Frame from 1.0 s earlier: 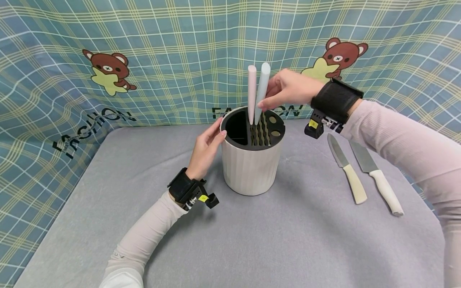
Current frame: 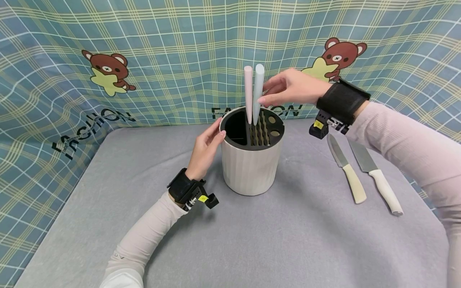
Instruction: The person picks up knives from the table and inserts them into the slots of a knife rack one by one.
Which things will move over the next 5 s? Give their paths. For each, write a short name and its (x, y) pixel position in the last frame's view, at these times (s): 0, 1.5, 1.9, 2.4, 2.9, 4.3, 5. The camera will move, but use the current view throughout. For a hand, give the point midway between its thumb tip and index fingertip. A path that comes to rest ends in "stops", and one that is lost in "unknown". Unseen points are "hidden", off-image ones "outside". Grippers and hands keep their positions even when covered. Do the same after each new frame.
cream-handled knife: (349, 170) (349, 170) (349, 170) (349, 170) (345, 169) (339, 156) (345, 135)
right hand: (262, 97) (355, 155) (358, 168) (359, 177) (355, 178) (344, 157) (349, 139)

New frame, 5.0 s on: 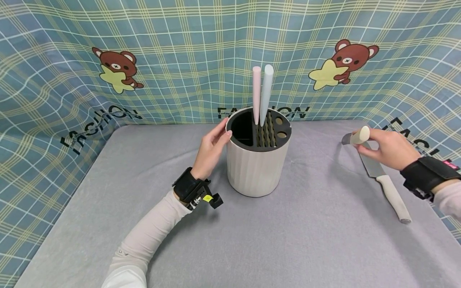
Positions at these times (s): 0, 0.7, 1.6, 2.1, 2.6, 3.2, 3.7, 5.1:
cream-handled knife: (356, 138) (362, 125) (369, 93) (375, 76) (367, 70) (357, 64) (348, 67) (318, 74)
right hand: (358, 142) (365, 126) (376, 83) (390, 62) unknown

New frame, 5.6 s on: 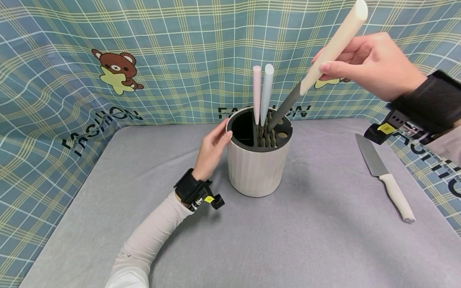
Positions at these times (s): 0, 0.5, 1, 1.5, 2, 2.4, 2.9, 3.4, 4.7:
cream-handled knife: (310, 80) (299, 90) (288, 100) (281, 108) (277, 111) (276, 112) (276, 111) (273, 111) (271, 109)
right hand: (320, 68) (307, 78) (294, 92) (283, 106) (277, 114) (278, 115) (277, 115) (274, 113) (305, 110)

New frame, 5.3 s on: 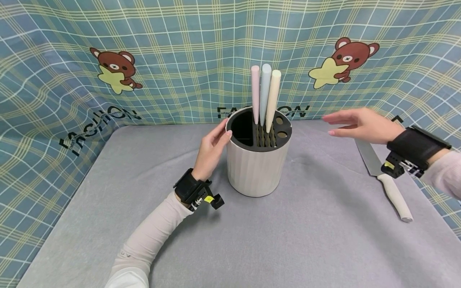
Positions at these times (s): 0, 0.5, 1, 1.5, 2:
right hand: (329, 127) (351, 141) (370, 153) (384, 168) (395, 179)

